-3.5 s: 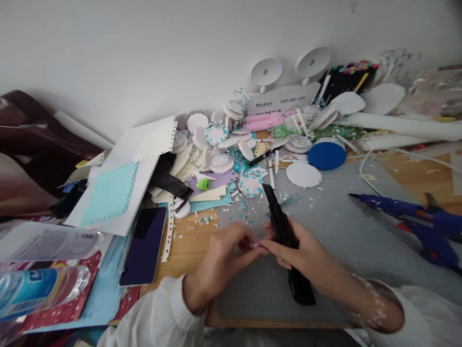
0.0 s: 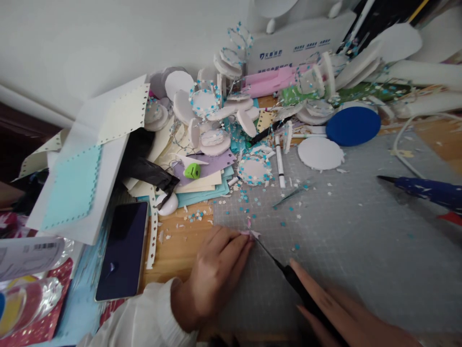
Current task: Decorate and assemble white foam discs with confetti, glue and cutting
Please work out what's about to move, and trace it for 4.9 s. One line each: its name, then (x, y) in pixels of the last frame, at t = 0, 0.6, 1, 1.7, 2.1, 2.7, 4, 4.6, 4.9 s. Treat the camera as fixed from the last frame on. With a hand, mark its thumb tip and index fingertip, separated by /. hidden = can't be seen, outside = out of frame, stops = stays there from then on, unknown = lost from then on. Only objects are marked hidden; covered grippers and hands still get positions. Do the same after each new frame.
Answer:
black utility knife: hidden hidden (306, 302) (311, 296) (311, 287) (376, 235) (372, 230) stops
small pink and white foam piece: (250, 233) (250, 232) (250, 234) (250, 231) (250, 232) (256, 270) (266, 273) (273, 280) (272, 274)
left hand: (249, 246)/(254, 239) (249, 245)/(255, 238) (249, 245)/(254, 245) (252, 243)/(258, 242) (251, 243)/(257, 240) (253, 275)/(250, 280) (274, 292)/(267, 274) (268, 275)/(259, 274) (276, 285)/(261, 270)

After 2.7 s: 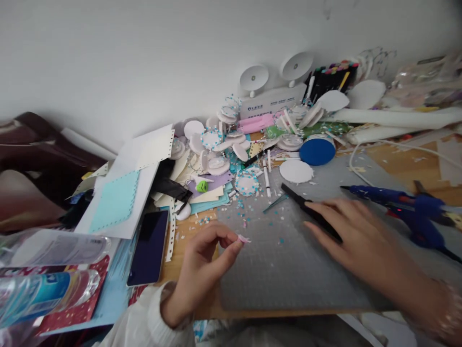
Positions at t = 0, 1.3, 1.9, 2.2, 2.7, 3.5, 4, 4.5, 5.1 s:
black utility knife: (318, 217) (330, 223) stops
small pink and white foam piece: (243, 239) (251, 245) (258, 255) (256, 249) (249, 235) (252, 242) (251, 239) (250, 237) (254, 239)
left hand: (240, 241)/(239, 245) (253, 250)/(253, 250) (252, 247)/(250, 255) (256, 249)/(250, 250) (252, 237)/(253, 249) (255, 245)/(255, 257) (253, 242)/(253, 254) (252, 240)/(253, 253) (248, 232)/(253, 255)
right hand: (308, 226)/(304, 209) (254, 240)/(262, 258) (258, 256)/(268, 268) (256, 248)/(266, 262) (257, 238)/(258, 252) (258, 249)/(257, 262) (251, 244)/(261, 256) (247, 235)/(263, 250) (259, 242)/(260, 252)

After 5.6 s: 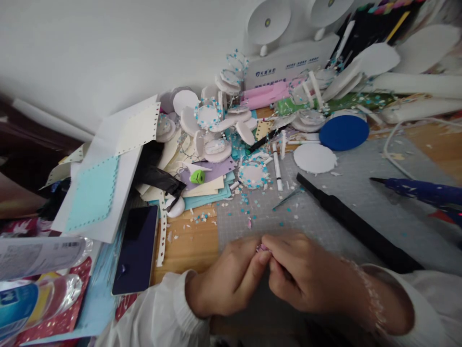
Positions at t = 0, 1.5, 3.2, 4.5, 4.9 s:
small pink and white foam piece: (263, 248) (258, 261) (233, 297) hidden (268, 250)
left hand: (270, 255)/(273, 274) (263, 269)/(255, 278) (242, 307)/(262, 284) (269, 254)/(269, 210) (262, 250)/(271, 223)
right hand: (273, 258)/(270, 272) (271, 263)/(278, 282) (245, 344)/outside (267, 262)/(259, 251) (271, 254)/(269, 251)

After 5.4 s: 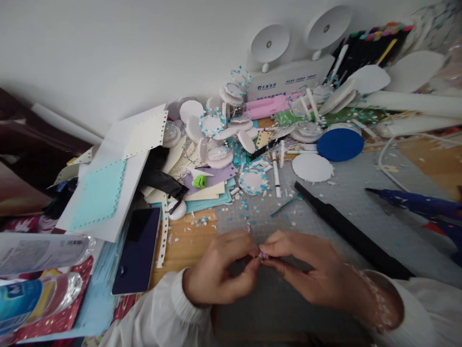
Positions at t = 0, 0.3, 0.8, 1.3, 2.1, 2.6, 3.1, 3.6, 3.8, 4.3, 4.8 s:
small pink and white foam piece: (263, 256) (266, 264) (292, 240) (267, 251) (268, 272) (269, 287) (278, 266) (273, 259) (270, 258) (271, 286) (245, 305)
left hand: (257, 262)/(259, 272) (265, 268)/(253, 282) (233, 238)/(220, 263) (236, 265)/(237, 250) (261, 273)/(268, 283) (275, 297)/(270, 310) (246, 242)/(249, 250) (208, 229)/(207, 239) (206, 228)/(195, 247) (266, 330)/(265, 275) (248, 320)/(252, 309)
right hand: (269, 261)/(264, 261) (266, 269)/(269, 266) (293, 239)/(291, 237) (270, 251)/(275, 256) (268, 266)/(283, 293) (272, 290)/(294, 317) (273, 268)/(292, 303) (269, 266)/(284, 289) (268, 267)/(280, 283) (270, 292)/(283, 320) (294, 194)/(295, 201)

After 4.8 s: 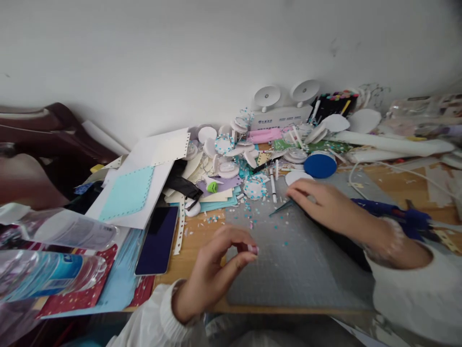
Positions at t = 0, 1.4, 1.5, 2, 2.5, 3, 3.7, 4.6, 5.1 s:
small pink and white foam piece: (253, 250) (259, 245) (263, 246) (275, 239) (275, 243) (286, 232) (270, 228) (277, 234) (277, 233)
flat white foam disc: (297, 178) (251, 233) (251, 233) (257, 236) (254, 240) (249, 225) (247, 234) (263, 235) (263, 235)
left hand: (255, 257)/(258, 252) (260, 244)/(261, 247) (265, 243)/(266, 247) (255, 233)/(258, 237) (252, 242)/(247, 230) (243, 229)/(252, 215) (238, 214)/(256, 218) (217, 215)/(217, 216) (208, 142)/(203, 138)
right hand: (286, 193)/(287, 200) (266, 262)/(255, 256) (268, 258)/(261, 251) (277, 242)/(274, 240) (277, 245)/(269, 242) (286, 234)/(283, 233) (274, 230)/(270, 232) (279, 237)/(272, 236) (280, 236)/(272, 235)

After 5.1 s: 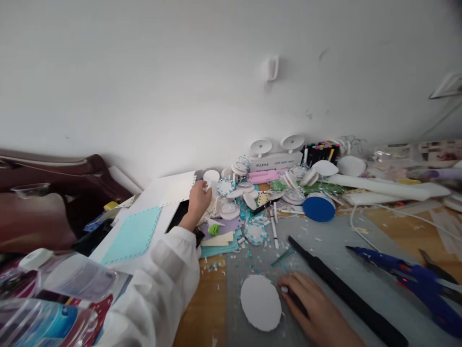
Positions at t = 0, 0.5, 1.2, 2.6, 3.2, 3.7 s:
stacked foam discs with confetti wires: (212, 190) (212, 176) (257, 238) (261, 313) (266, 330) (269, 330)
left hand: (213, 186)/(209, 182) (207, 171)/(202, 169) (233, 245)/(247, 248) (260, 342)/(244, 274) outside/(253, 282) outside/(250, 292)
right hand: (288, 293)/(278, 291) (290, 292)/(280, 291) (292, 289)/(281, 285) outside/(282, 278) outside/(285, 291) outside/(279, 311)

